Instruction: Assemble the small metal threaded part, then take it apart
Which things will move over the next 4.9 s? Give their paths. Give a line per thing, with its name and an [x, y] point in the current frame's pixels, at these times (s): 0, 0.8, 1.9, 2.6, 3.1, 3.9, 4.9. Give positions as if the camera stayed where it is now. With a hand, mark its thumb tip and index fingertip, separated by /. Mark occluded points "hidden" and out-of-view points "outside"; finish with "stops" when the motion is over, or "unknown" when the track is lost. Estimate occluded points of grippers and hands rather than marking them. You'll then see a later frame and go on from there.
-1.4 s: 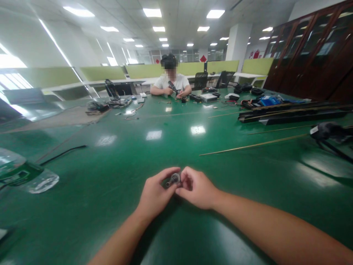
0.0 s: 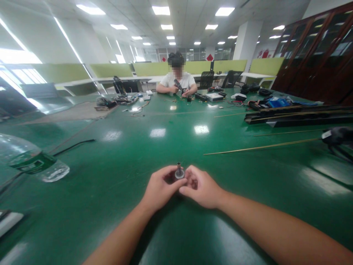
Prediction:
left hand: [186, 180]/[184, 171] [181, 176]/[179, 168] [182, 180]/[181, 174] [183, 181]/[183, 175] [182, 180]/[182, 174] [181, 180]/[181, 174] [178, 180]/[178, 172]
right hand: [181, 191]/[185, 182] [188, 183]/[188, 169] [188, 181]/[184, 177] [186, 179]/[184, 182] [186, 179]/[184, 183] [184, 179]/[184, 179] [185, 178]/[185, 179]

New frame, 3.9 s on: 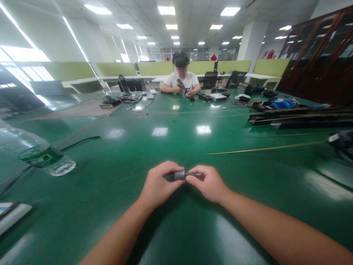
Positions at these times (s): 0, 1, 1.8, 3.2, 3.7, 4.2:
small metal threaded part: [182, 175] [179, 174] [177, 173] [97, 190] [66, 217] outside
left hand: [184, 179]/[184, 172] [181, 179]/[181, 171] [179, 177]/[178, 169] [98, 189]/[98, 184] unknown
right hand: [187, 178]/[186, 178] [188, 177]/[188, 178] [190, 175]/[190, 176] [192, 179]/[202, 192] [190, 179]/[202, 190] [184, 186]/[194, 194]

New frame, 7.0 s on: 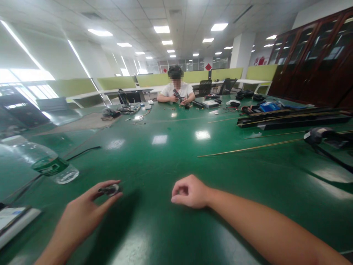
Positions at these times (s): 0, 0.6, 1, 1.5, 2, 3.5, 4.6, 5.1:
small metal threaded part: [111, 190] [173, 175] [174, 175] [171, 173] [172, 170] [173, 175] stops
left hand: [120, 192]/[116, 183] [180, 180]/[181, 173] [183, 183]/[183, 178] [180, 181]/[181, 171] [180, 179]/[181, 172] [177, 182]/[178, 176] stops
right hand: [172, 203]/[174, 199] [177, 184]/[182, 181] [177, 184]/[184, 181] [177, 185]/[182, 181] [178, 182]/[182, 179] [182, 181]/[180, 176] stops

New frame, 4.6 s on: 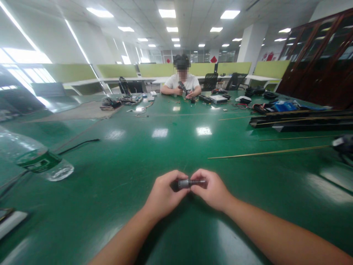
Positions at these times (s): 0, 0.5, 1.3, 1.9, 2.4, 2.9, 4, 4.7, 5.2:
small metal threaded part: [187, 183] [186, 182] [185, 182] [183, 181] [182, 180] [180, 179] [171, 167] [110, 199] [76, 230]
left hand: [188, 188]/[188, 183] [187, 186]/[187, 182] [187, 185]/[187, 182] [186, 186]/[185, 180] [184, 184]/[184, 179] [183, 183]/[182, 177] [178, 170]/[171, 163] [131, 193]/[126, 184] unknown
right hand: [193, 187]/[192, 183] [191, 186]/[191, 183] [191, 185]/[193, 183] [192, 184]/[194, 183] [192, 184]/[195, 181] [193, 182]/[196, 179] [206, 162]/[204, 175] [200, 163]/[202, 179] [198, 164]/[200, 180]

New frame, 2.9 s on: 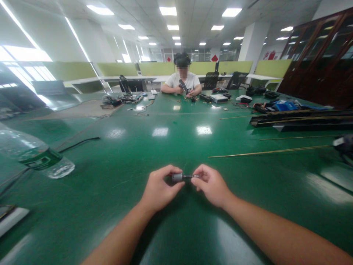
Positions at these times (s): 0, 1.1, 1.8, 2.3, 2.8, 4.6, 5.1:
small metal threaded part: [180, 177] [171, 165] [110, 197] [76, 226] outside outside hidden
left hand: [183, 182]/[182, 176] [178, 169]/[171, 162] [131, 191]/[125, 182] unknown
right hand: [193, 180]/[195, 178] [206, 160]/[204, 174] [199, 161]/[202, 178] [198, 163]/[200, 178] [182, 194]/[190, 200] [177, 224]/[184, 212] [177, 223]/[184, 212]

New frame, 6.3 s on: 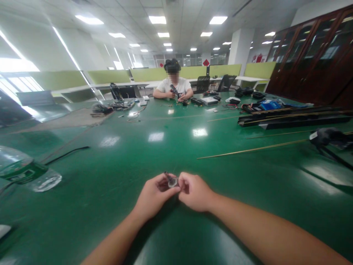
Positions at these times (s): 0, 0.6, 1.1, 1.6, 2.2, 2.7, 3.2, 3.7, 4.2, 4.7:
left hand: [180, 188]/[178, 181] [176, 186]/[175, 175] [176, 188]/[175, 181] [176, 189]/[176, 183] [176, 189]/[175, 183] [176, 189]/[175, 183] [176, 188]/[174, 182] [175, 188]/[173, 181] [173, 186]/[171, 180] [171, 185]/[169, 178]
right hand: [181, 195]/[182, 191] [183, 187]/[181, 178] [182, 189]/[178, 181] [180, 189]/[178, 186] [180, 189]/[179, 187] [179, 189]/[180, 187] [178, 188]/[180, 187] [178, 187]/[180, 185] [179, 186]/[181, 184] [180, 184]/[182, 182]

